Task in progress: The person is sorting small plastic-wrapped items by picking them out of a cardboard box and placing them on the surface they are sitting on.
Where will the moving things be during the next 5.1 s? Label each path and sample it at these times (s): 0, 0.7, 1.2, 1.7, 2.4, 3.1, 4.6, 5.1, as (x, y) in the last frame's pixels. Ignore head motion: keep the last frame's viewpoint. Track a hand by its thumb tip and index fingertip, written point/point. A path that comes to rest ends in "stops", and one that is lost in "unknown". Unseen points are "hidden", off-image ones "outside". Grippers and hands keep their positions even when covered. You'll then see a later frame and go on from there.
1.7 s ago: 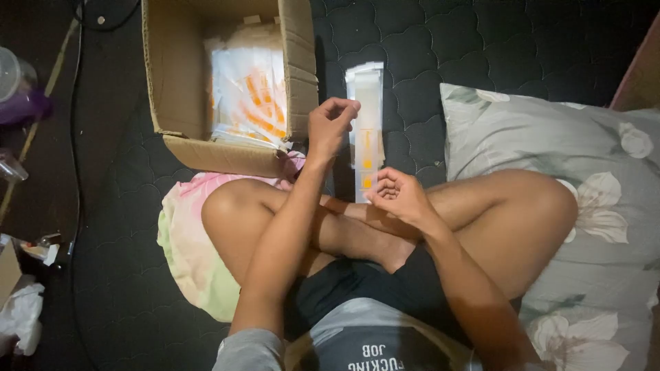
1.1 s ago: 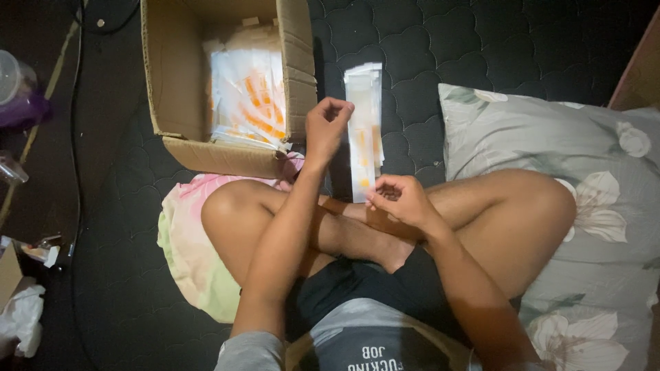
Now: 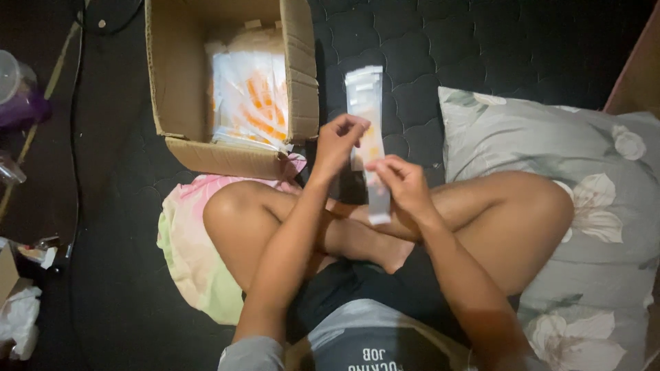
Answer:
clear plastic sleeve with orange print: (373, 168) (363, 165) (362, 164) (362, 164) (387, 139) (398, 151) (386, 144) (394, 145)
left hand: (366, 126)/(368, 124) (364, 109)/(363, 110) (365, 109)/(365, 108) (364, 109)/(364, 108) (333, 125)/(334, 121) (348, 154)/(348, 150) (328, 139)/(330, 137) (332, 144)/(336, 140)
right hand: (375, 166)/(365, 167) (363, 196)/(350, 202) (361, 200)/(349, 201) (361, 200)/(349, 203) (436, 144)/(439, 131) (415, 147)/(419, 154) (420, 141)/(424, 146) (427, 139)/(429, 144)

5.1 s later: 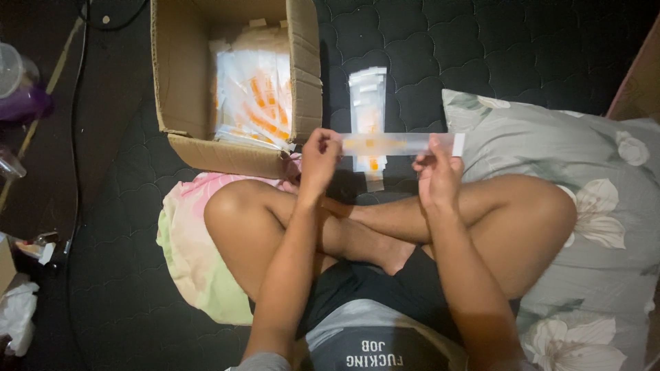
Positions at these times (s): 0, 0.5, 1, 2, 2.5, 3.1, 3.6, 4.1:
clear plastic sleeve with orange print: (398, 144) (411, 159) (385, 186) (372, 154) (370, 155) (370, 154) (364, 139) (414, 163)
left hand: (336, 142)/(340, 139) (375, 166)/(379, 145) (385, 149)/(386, 149) (366, 110)/(367, 113) (364, 109)/(365, 113) (366, 109)/(366, 113) (340, 105)/(340, 104) (372, 149)/(366, 145)
right hand: (432, 139)/(434, 144) (414, 142)/(421, 134) (385, 160)/(394, 146) (368, 202)/(363, 202) (367, 203)/(362, 205) (366, 203)/(360, 204) (387, 180)/(383, 184) (384, 169)/(386, 160)

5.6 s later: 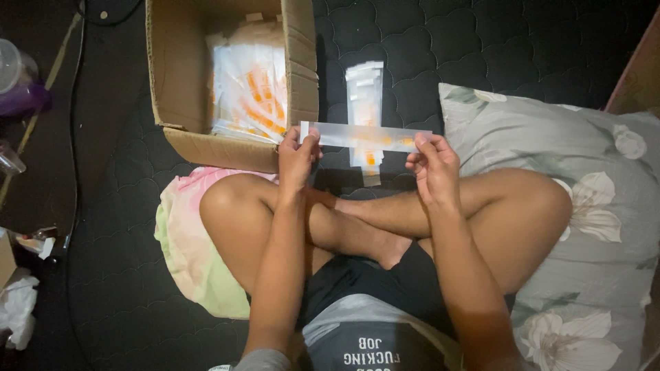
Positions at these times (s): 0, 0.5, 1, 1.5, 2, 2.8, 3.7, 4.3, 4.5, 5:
clear plastic sleeve with orange print: (366, 137) (363, 137) (367, 139) (398, 166) (385, 158) (373, 156) (372, 158) (372, 153) (375, 152) (392, 156)
left hand: (316, 133)/(317, 133) (314, 132)/(315, 130) (316, 136)/(316, 139) (360, 192)/(361, 176) (381, 152)/(381, 147) (360, 104)/(359, 101) (363, 107)/(361, 102) (357, 103)/(354, 100) (359, 116)/(353, 105) (379, 155)/(386, 140)
right hand: (419, 140)/(421, 140) (418, 139)/(420, 139) (425, 137)/(428, 135) (426, 134)/(429, 131) (384, 150)/(393, 131) (382, 196)/(382, 183) (383, 203)/(380, 194) (376, 192)/(378, 185) (385, 177)/(385, 173) (405, 156)/(408, 155)

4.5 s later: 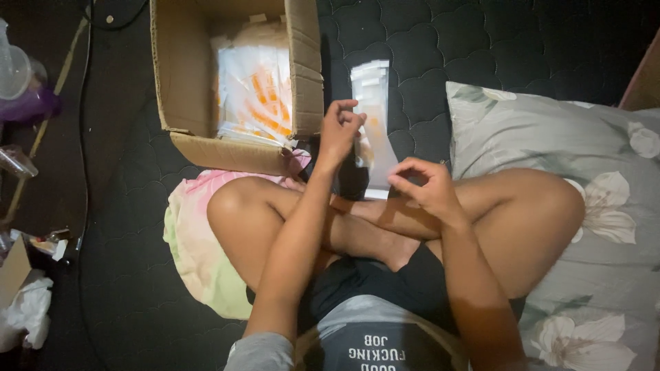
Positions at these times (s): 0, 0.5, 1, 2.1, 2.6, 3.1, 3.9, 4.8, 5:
clear plastic sleeve with orange print: (379, 153) (396, 155) (390, 145) (368, 140) (371, 135) (379, 127) (380, 131) (378, 123) (378, 123)
left hand: (364, 116)/(357, 105) (384, 155)/(391, 140) (388, 135)/(387, 132) (362, 110)/(364, 106) (363, 101)/(363, 99) (359, 93)/(359, 94) (368, 112)/(359, 107) (245, 126)/(247, 128) (249, 118)/(250, 107)
right hand: (390, 178)/(391, 174) (410, 156)/(413, 155) (408, 144)/(390, 143) (377, 187)/(366, 190) (373, 183)/(368, 184) (370, 173)/(367, 163) (361, 163)/(361, 153) (276, 113)/(274, 117) (271, 107)/(270, 107)

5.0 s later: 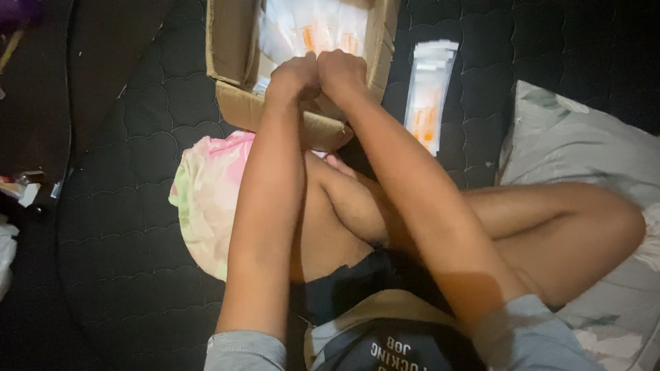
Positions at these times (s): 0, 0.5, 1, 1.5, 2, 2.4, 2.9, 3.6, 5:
clear plastic sleeve with orange print: (319, 47) (356, 74) (490, 155) (477, 153) (473, 143) (478, 143) (481, 142) (477, 135) (473, 163)
left hand: (312, 85)/(311, 71) (355, 70)/(350, 68) (469, 147)/(474, 141) (474, 147)/(479, 141) (432, 122)/(435, 112) (433, 122)/(429, 114) (436, 123)/(431, 116) (438, 121)/(435, 114) (486, 106)/(479, 106)
right hand: (331, 75)/(328, 76) (362, 62)/(370, 67) (528, 154)/(520, 152) (483, 158)/(481, 151) (525, 161)/(522, 149) (538, 158)/(535, 149) (539, 156)/(539, 142) (533, 148)/(535, 142) (463, 174)/(480, 139)

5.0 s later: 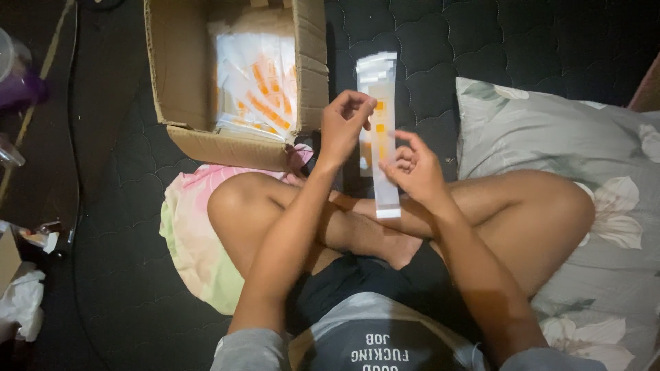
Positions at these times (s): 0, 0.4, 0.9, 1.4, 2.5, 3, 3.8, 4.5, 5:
clear plastic sleeve with orange print: (385, 155) (376, 152) (375, 153) (376, 152) (434, 153) (429, 140) (414, 127) (414, 127) (434, 133)
left hand: (375, 101)/(373, 101) (371, 98)/(370, 97) (371, 100)/(370, 99) (369, 99)/(368, 98) (387, 149)/(386, 146) (363, 137)/(365, 135) (345, 128)/(346, 123) (343, 128)/(346, 123) (369, 159)/(369, 127)
right hand: (381, 166)/(392, 132) (374, 194)/(378, 157) (373, 197)/(375, 160) (375, 197)/(379, 158) (399, 153)/(404, 152) (408, 139)/(411, 142) (441, 127)/(447, 132) (441, 128)/(446, 131) (457, 122)/(462, 119)

